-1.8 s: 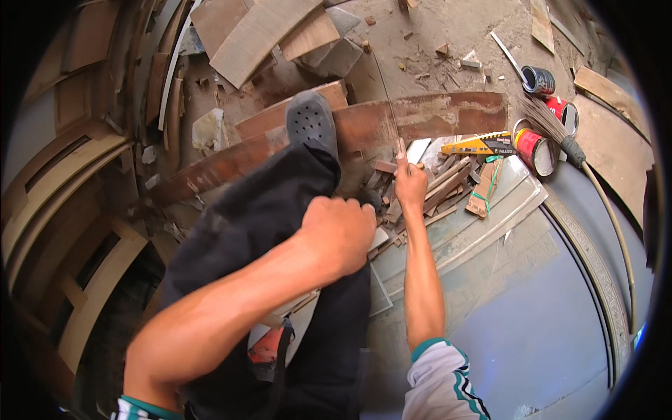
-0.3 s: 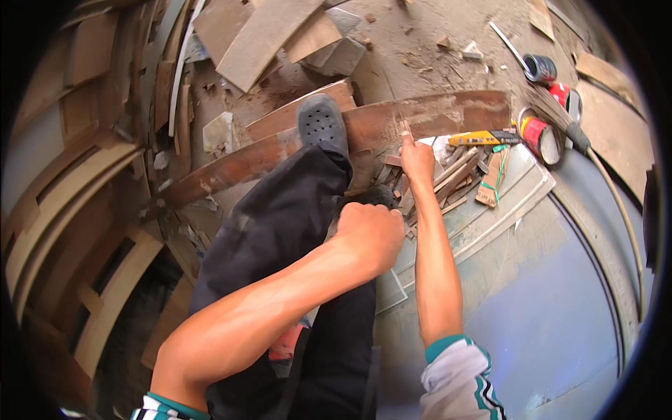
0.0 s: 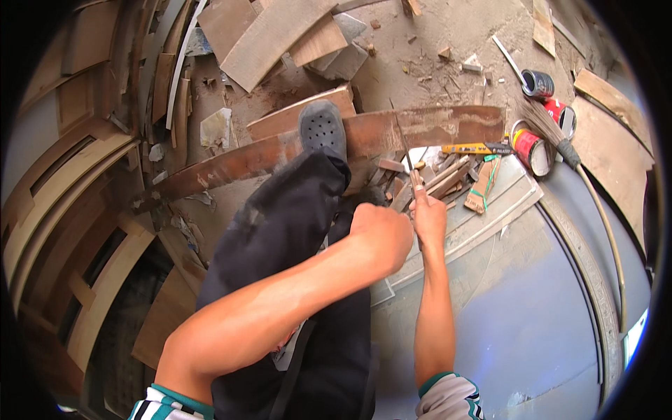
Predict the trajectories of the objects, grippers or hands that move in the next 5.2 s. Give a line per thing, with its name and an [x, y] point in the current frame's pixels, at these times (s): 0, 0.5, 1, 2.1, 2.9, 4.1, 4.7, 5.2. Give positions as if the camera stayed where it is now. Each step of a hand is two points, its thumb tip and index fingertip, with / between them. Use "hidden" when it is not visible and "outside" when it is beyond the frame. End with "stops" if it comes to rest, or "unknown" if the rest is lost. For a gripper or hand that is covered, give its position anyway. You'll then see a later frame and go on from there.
hand saw with wooden handle: [410, 165] [415, 177] [411, 158] [414, 182] [410, 144] [411, 163] [406, 149] [408, 153]
long reddish-brown wooden plank: [357, 135] [357, 135] [357, 135] [357, 135] [357, 135] [357, 135] [357, 135] [375, 128]
left hand: [387, 247]/[389, 231] [379, 247]/[383, 232] [382, 254]/[383, 242] [371, 252]/[372, 239] [382, 260]/[383, 249] [375, 260]/[375, 249] [366, 242]/[361, 229] [380, 154]/[378, 110]
right hand: [419, 186]/[413, 209] [422, 201]/[415, 222] [416, 179]/[411, 195] [423, 214]/[415, 231] [418, 162]/[410, 183] [412, 182]/[408, 196] [405, 165]/[402, 183] [404, 172]/[403, 182]

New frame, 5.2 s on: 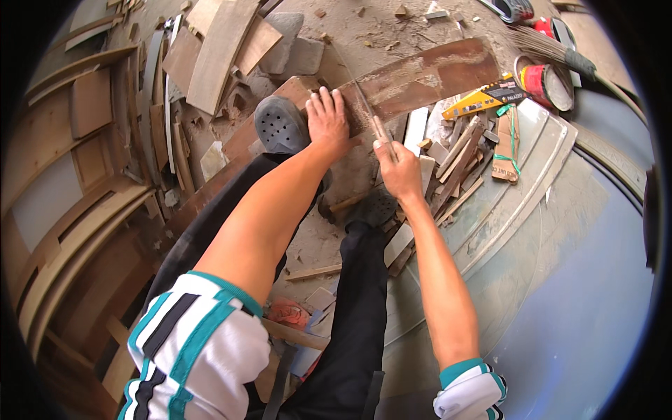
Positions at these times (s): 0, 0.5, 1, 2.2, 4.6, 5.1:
hand saw with wooden handle: [375, 121] [344, 82] [341, 79] [363, 97] [378, 119] [396, 162]
long reddish-brown wooden plank: [341, 113] [320, 92] [325, 89] [347, 111] stops
left hand: [358, 140]/[334, 91] [342, 111]/[312, 69] [345, 110]/[309, 69] [334, 79]/[338, 95] stops
right hand: [375, 143]/[386, 160] [355, 96]/[367, 115] [354, 91]/[368, 111] [377, 115]/[383, 142] [394, 149]/[395, 169] [409, 200]/[411, 220]

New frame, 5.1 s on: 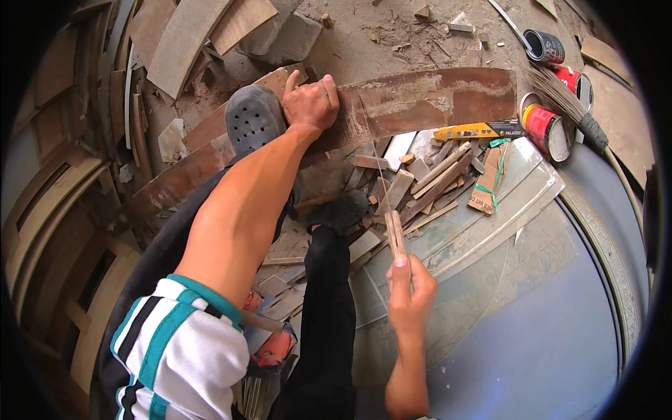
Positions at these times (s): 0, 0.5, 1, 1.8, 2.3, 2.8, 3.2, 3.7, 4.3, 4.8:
hand saw with wooden handle: [390, 208] [392, 192] [377, 165] [380, 166] [379, 192] [374, 171] [364, 128] [373, 134] [383, 205] [382, 202]
right hand: [398, 258]/[393, 273] [423, 262]/[416, 285] [396, 215]/[397, 240] [397, 200]/[381, 240] [395, 228]/[377, 267] [385, 196]/[376, 235] [372, 148]/[366, 183] [379, 159]/[372, 189] [394, 245]/[380, 269] [392, 237]/[379, 263]

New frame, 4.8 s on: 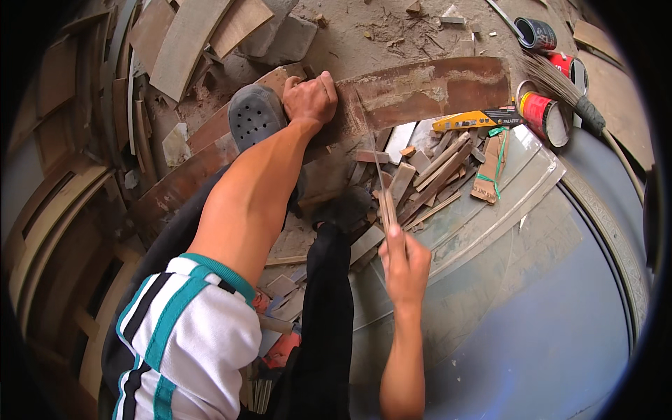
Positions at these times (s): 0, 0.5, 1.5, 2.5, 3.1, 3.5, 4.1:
hand saw with wooden handle: [383, 189] [380, 187] [369, 130] [359, 108] [385, 162] [370, 117] [367, 116]
left hand: [327, 77]/[324, 93] [327, 74]/[325, 91] [333, 77]/[331, 93] [337, 77]/[335, 92] [337, 132]/[321, 81] stops
right hand: [395, 223]/[383, 251] [393, 224]/[384, 252] [389, 159]/[381, 191] [372, 130]/[375, 162] [407, 191]/[404, 226] [383, 131]/[384, 157] [382, 134]/[384, 166]

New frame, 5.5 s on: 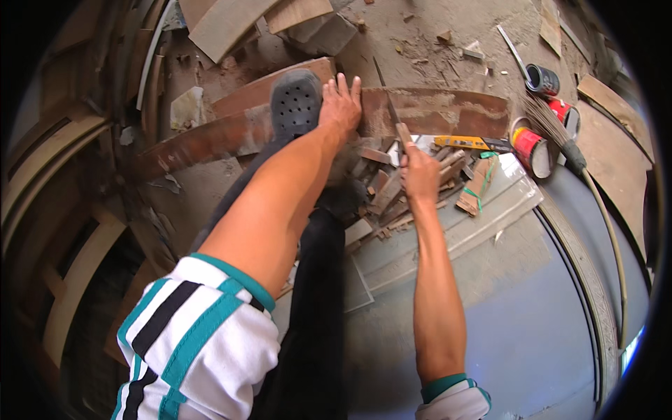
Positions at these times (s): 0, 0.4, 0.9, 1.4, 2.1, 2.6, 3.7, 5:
hand saw with wooden handle: [399, 124] [396, 143] [397, 153] [395, 141] [399, 154] [394, 146] [408, 194] [392, 119]
right hand: [408, 140]/[397, 165] [409, 167]/[400, 188] [413, 181]/[401, 203] [405, 165]/[398, 185] [415, 184]/[405, 205] [404, 174]/[395, 194] [394, 238]/[415, 236] [401, 156]/[403, 133]

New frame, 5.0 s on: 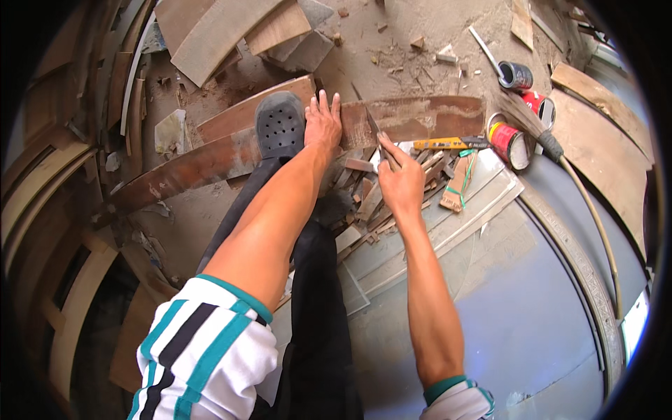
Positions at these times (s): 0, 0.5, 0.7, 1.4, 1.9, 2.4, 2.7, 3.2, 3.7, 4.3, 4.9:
hand saw with wooden handle: [377, 132] [375, 126] [383, 162] [374, 127] [382, 148] [381, 148] [386, 186] [385, 177] [379, 166] [382, 191] [366, 118]
left hand: [340, 149]/[337, 95] [335, 141]/[332, 92] [327, 125]/[331, 97] [337, 144]/[333, 95] [336, 144]/[333, 93] [337, 143]/[334, 92] [331, 144]/[327, 93] [334, 146]/[329, 94] stops
right hand: [387, 167]/[387, 145] [381, 156]/[380, 135] [392, 200]/[391, 176] [383, 164]/[382, 142] [387, 183]/[388, 160] [388, 192]/[389, 170] [394, 223]/[395, 198] [393, 216]/[394, 191] [387, 208]/[391, 183] [388, 227]/[391, 207] [370, 142]/[369, 123]

